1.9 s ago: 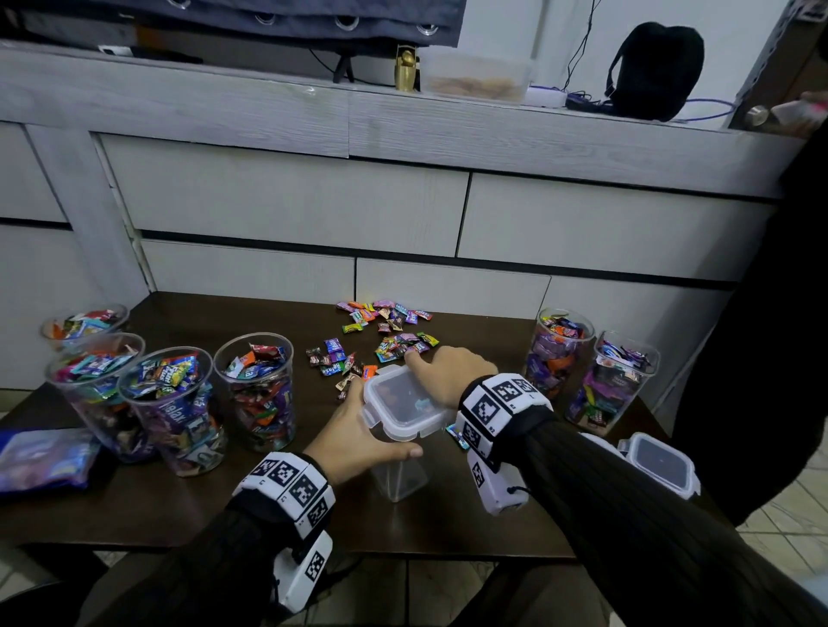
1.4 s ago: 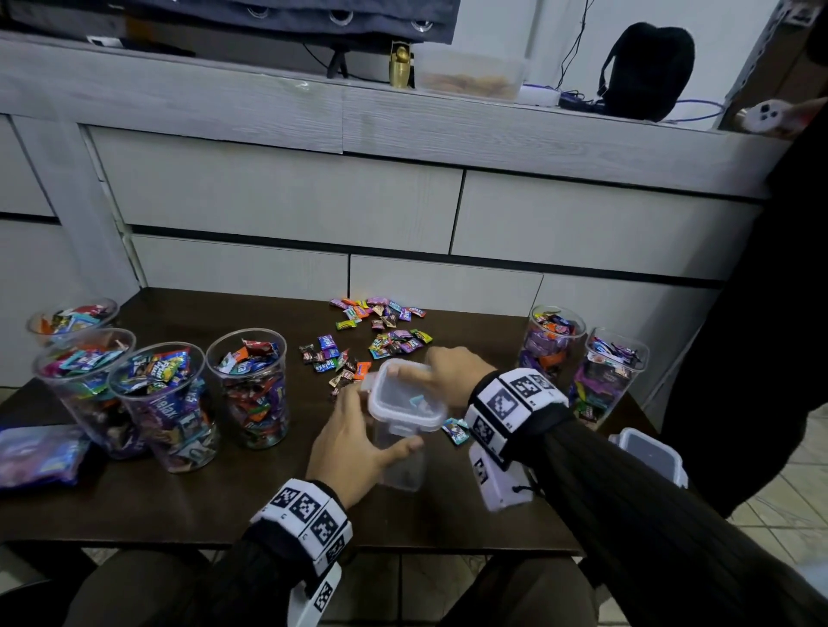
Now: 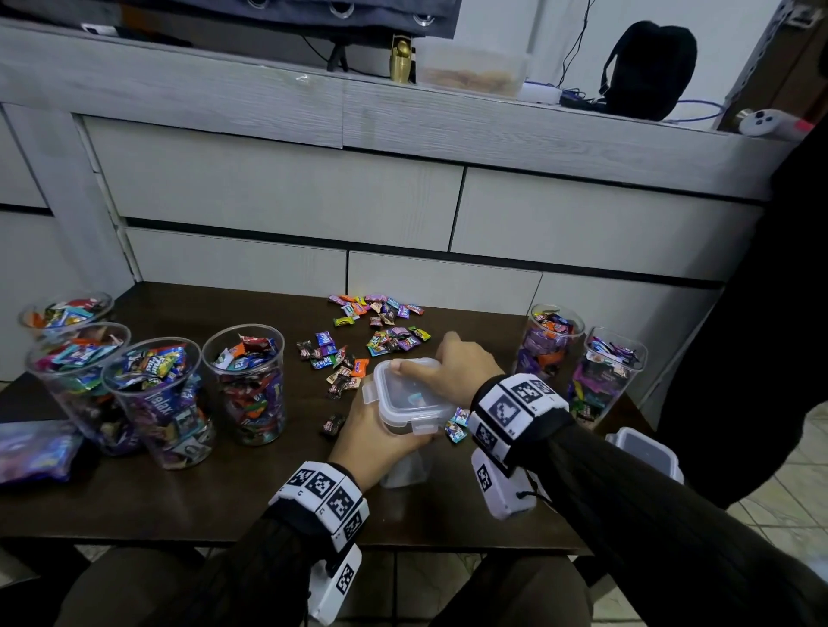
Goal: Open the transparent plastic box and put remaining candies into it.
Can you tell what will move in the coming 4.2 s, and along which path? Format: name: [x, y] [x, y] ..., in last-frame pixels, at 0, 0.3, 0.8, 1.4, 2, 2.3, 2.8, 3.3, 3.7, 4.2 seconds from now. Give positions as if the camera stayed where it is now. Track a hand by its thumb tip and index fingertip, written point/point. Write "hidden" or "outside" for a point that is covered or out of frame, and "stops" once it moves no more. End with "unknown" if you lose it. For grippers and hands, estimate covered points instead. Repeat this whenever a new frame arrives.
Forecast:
clear rectangular plastic box: [408, 446] [408, 470] [408, 427] [408, 425] [414, 448] stops
rectangular clip-on lid: [413, 394] [382, 386] [497, 311] [639, 450] [636, 466] [649, 462] stops
handful of orange and brown candies: [333, 361] [333, 361] [333, 361] [333, 361] [333, 361] [333, 361] [333, 361] [343, 349] [360, 346] [375, 363]
handful of blue and purple candies: [396, 339] [396, 339] [396, 339] [396, 339] [396, 339] [396, 339] [396, 339] [392, 335] [382, 339] [396, 365]
left hand: [440, 432]/[405, 374] [417, 437]/[392, 390] [436, 439]/[401, 378] [437, 438]/[401, 373] [388, 412]/[397, 374] [359, 408]/[342, 373] [385, 408]/[337, 372] [377, 375]/[327, 326] [381, 373]/[364, 338] [380, 370]/[370, 359]
right hand: [393, 362]/[441, 357] [352, 400]/[389, 355] [467, 320]/[504, 273] [616, 444]/[674, 433] [634, 436]/[662, 431] [545, 386]/[553, 362] [422, 418]/[464, 381] [387, 368]/[413, 323] [372, 357]/[373, 336] [396, 369]/[390, 356]

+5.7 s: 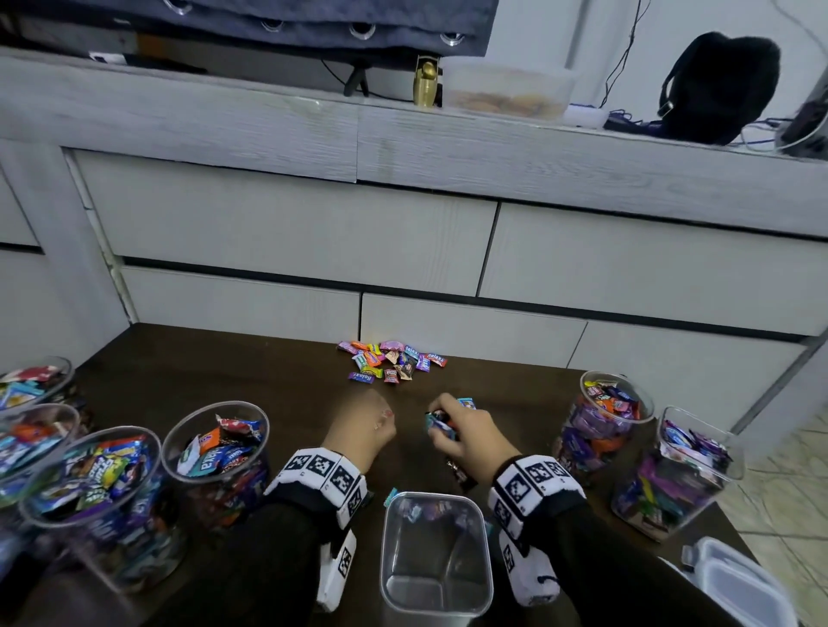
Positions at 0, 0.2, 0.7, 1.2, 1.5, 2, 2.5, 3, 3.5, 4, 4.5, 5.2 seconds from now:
clear rectangular plastic box: [435, 561] [435, 561] [435, 561] [435, 561] [435, 561] [423, 577] [418, 594] [418, 603] [424, 590] [432, 566] stops
handful of orange and brown candies: hidden [381, 393] [462, 522] [460, 550] outside outside hidden hidden hidden hidden hidden hidden
handful of blue and purple candies: [444, 421] [467, 408] [495, 406] [485, 409] [487, 402] [423, 452] [422, 502] [426, 508] [419, 593] [419, 593] [419, 593] hidden
left hand: [392, 415]/[383, 407] [397, 393]/[390, 395] [477, 529]/[475, 502] [477, 559]/[461, 521] [489, 564]/[467, 531] [452, 623]/[427, 463] [445, 615]/[428, 503] [447, 619]/[433, 497] outside/[433, 478] [392, 500]/[351, 436] [422, 465]/[381, 410] [383, 357]/[357, 332]
right hand: [431, 432]/[429, 418] [453, 410]/[457, 400] [476, 407]/[487, 397] [468, 410]/[479, 399] [469, 407]/[480, 396] [399, 472]/[407, 458] [417, 543]/[417, 531] [407, 553]/[401, 532] [402, 525]/[412, 519] [443, 515]/[493, 438] [413, 462]/[430, 416] [386, 377]/[390, 342]

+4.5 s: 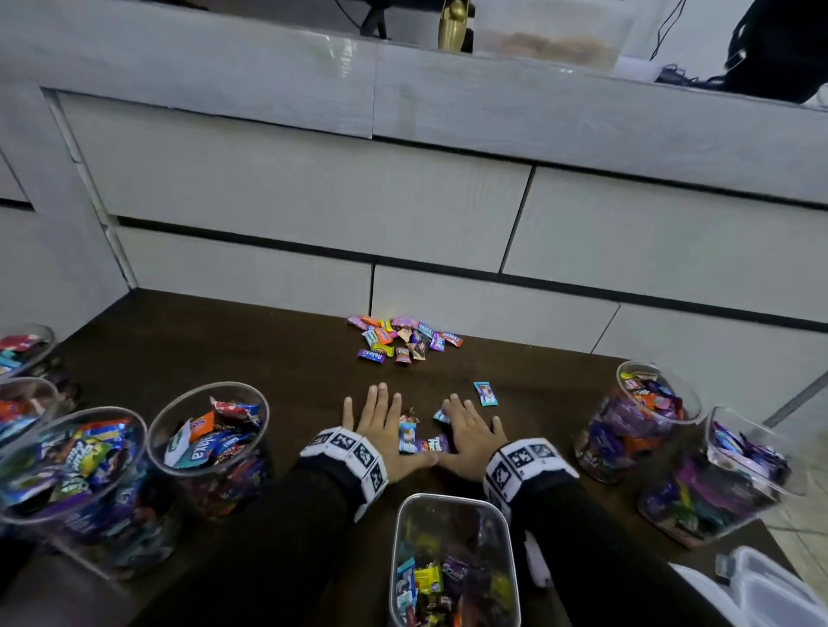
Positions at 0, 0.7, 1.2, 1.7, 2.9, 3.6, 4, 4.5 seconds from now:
handful of orange and pink candies: [378, 337] [389, 329] [395, 349] [422, 433] [417, 397] [474, 470] [486, 554] [473, 555]
handful of yellow and purple candies: [423, 340] [409, 337] [416, 361] [452, 438] [462, 413] [504, 389] [505, 392] [499, 397]
left hand: [434, 451]/[392, 391] [394, 334]/[367, 306] [409, 362]/[396, 337] [445, 457]/[426, 394] [422, 400]/[410, 396] [492, 482]/[465, 481] [488, 564]/[484, 507] [491, 587]/[482, 507]
right hand: [425, 448]/[444, 399] [398, 355]/[402, 319] [411, 378]/[414, 346] [434, 456]/[432, 400] [454, 417]/[452, 404] [492, 392]/[488, 387] [495, 398]/[491, 395] [486, 407]/[482, 404]

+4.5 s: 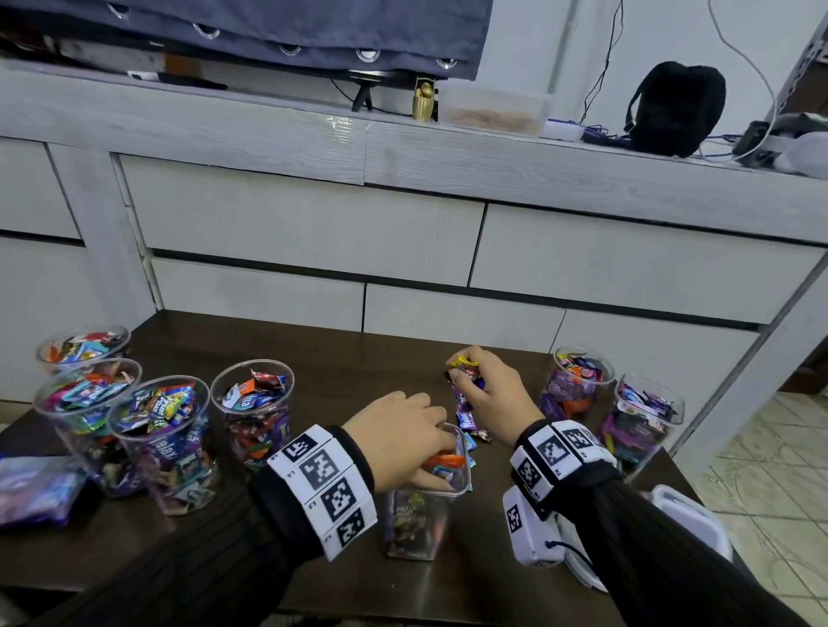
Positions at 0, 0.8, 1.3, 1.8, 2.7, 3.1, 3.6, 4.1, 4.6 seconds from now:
handful of orange and pink candies: [444, 465] [414, 532] hidden hidden hidden hidden hidden hidden hidden
handful of yellow and purple candies: [466, 375] [421, 412] [412, 444] [423, 501] stops
handful of dark-wrapped candies: hidden hidden hidden hidden [384, 425] [398, 424] [402, 437] [399, 428] [397, 406]
handful of pink and blue candies: hidden hidden hidden hidden [458, 427] [448, 422] [442, 421] [425, 423] [440, 408]
left hand: [456, 482]/[450, 440] [432, 515]/[429, 424] [430, 511]/[423, 434] [429, 511]/[425, 435] [401, 464]/[365, 410] [414, 453]/[404, 394] [420, 438]/[410, 406] [400, 436]/[397, 401] [409, 436]/[398, 422]
right hand: [451, 369]/[448, 367] [408, 419]/[400, 406] [402, 460]/[413, 459] [417, 448]/[411, 446] [440, 443]/[478, 399] [433, 425]/[462, 386] [460, 387]/[467, 383] [414, 428]/[440, 396] [415, 431]/[419, 420]

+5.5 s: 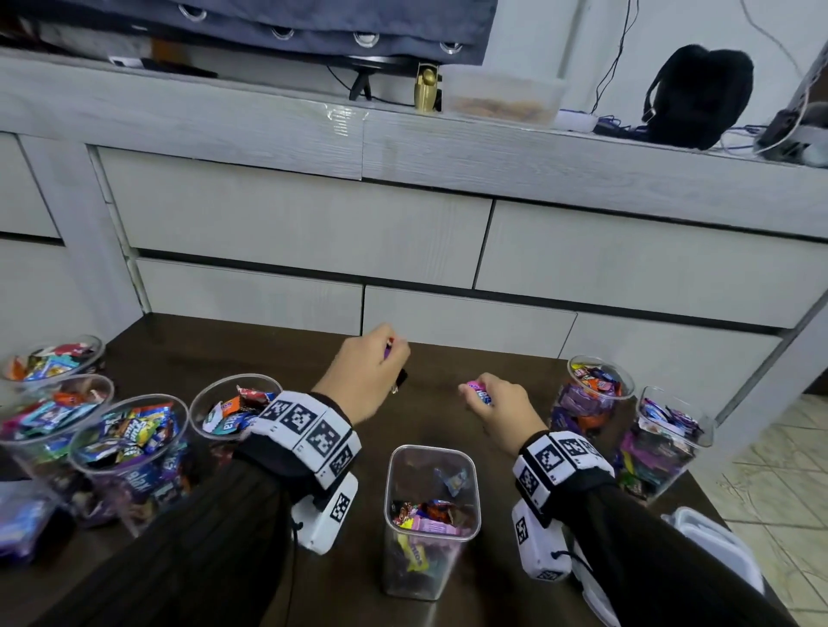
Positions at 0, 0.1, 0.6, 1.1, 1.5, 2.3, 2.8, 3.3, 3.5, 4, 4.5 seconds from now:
clear rectangular plastic box: [427, 520] [427, 520] [427, 520] [427, 520] [422, 514] [399, 497] [392, 495] [389, 502] [387, 519] [374, 535] [374, 535]
handful of dark-wrapped candies: [393, 363] [418, 372] [450, 487] [435, 523] [435, 523] hidden hidden hidden hidden hidden hidden
handful of pink and blue candies: [479, 392] [481, 386] [484, 380] [482, 365] [426, 406] [397, 474] stops
small blue wrapped candy: hidden hidden hidden hidden hidden [461, 499] [454, 480] [412, 402] [378, 465] hidden hidden
left hand: [403, 334]/[400, 359] [433, 344]/[426, 368] [475, 477]/[455, 473] [482, 522]/[463, 466] [443, 565]/[431, 450] [411, 527]/[400, 440] [401, 519]/[396, 441] [403, 519]/[396, 440] [402, 521]/[399, 431] [369, 505]/[352, 401] outside
right hand: [460, 385]/[471, 398] [463, 378]/[472, 390] [466, 368]/[473, 385] [465, 353]/[468, 368] [415, 405]/[418, 417] [462, 400]/[461, 401] [461, 478]/[446, 461] [416, 403]/[419, 399] [386, 449]/[384, 436] [381, 457]/[382, 437] [204, 542]/[205, 513]

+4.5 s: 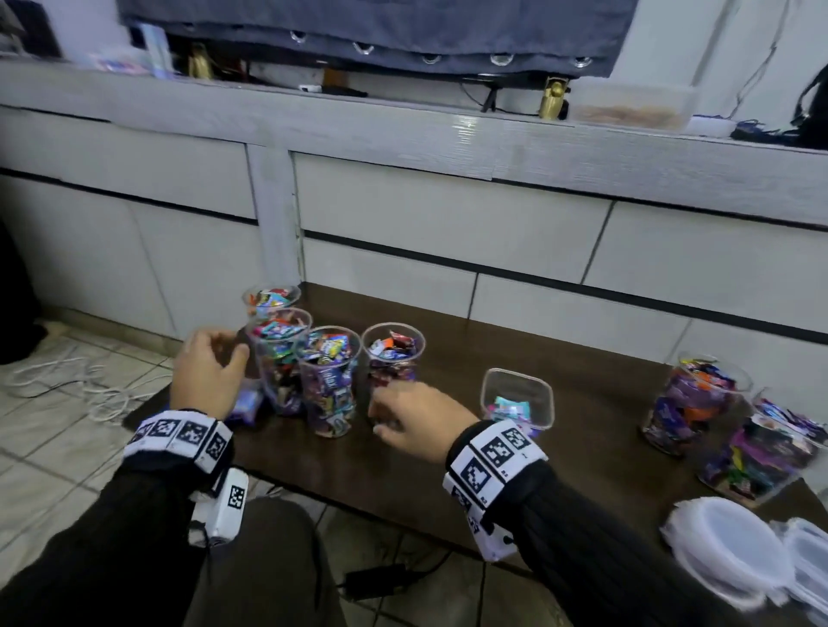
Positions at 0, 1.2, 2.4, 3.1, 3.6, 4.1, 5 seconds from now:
blue zip bag of candies: [246, 402] [218, 387] [473, 486] [472, 487] [470, 497] [464, 498] [454, 498]
left hand: [241, 349]/[232, 341] [226, 401]/[201, 388] [458, 505]/[487, 450] [468, 448]/[474, 440] [482, 462]/[478, 456] [481, 482]/[474, 462] [473, 458]/[467, 450]
right hand: [376, 424]/[374, 408] [358, 484]/[355, 464] [508, 456]/[500, 466] [502, 451]/[502, 461] [495, 461]/[488, 462] [486, 463]/[493, 471] [482, 448]/[483, 449]

